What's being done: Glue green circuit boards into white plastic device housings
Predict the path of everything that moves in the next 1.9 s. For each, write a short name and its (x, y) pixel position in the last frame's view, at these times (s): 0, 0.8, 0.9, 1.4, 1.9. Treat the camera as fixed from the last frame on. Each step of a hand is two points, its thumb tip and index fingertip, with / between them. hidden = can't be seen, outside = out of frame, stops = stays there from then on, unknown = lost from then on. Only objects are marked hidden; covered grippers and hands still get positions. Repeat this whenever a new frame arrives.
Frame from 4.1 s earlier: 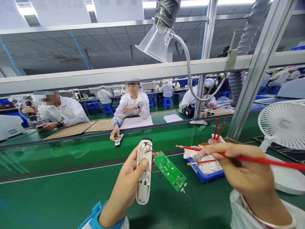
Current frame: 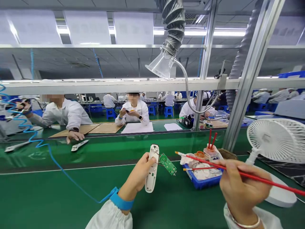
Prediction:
long red glue brush: (238, 172) (217, 167) (221, 168) (215, 172) (214, 166)
left hand: (157, 157)/(156, 159) (157, 155)/(159, 149) (158, 155)/(159, 151) (157, 157)/(158, 152) (156, 156)/(157, 152)
right hand: (225, 165)/(241, 169) (202, 163)/(209, 162) (200, 161)/(206, 161) (208, 172)/(212, 174) (217, 169)/(227, 172)

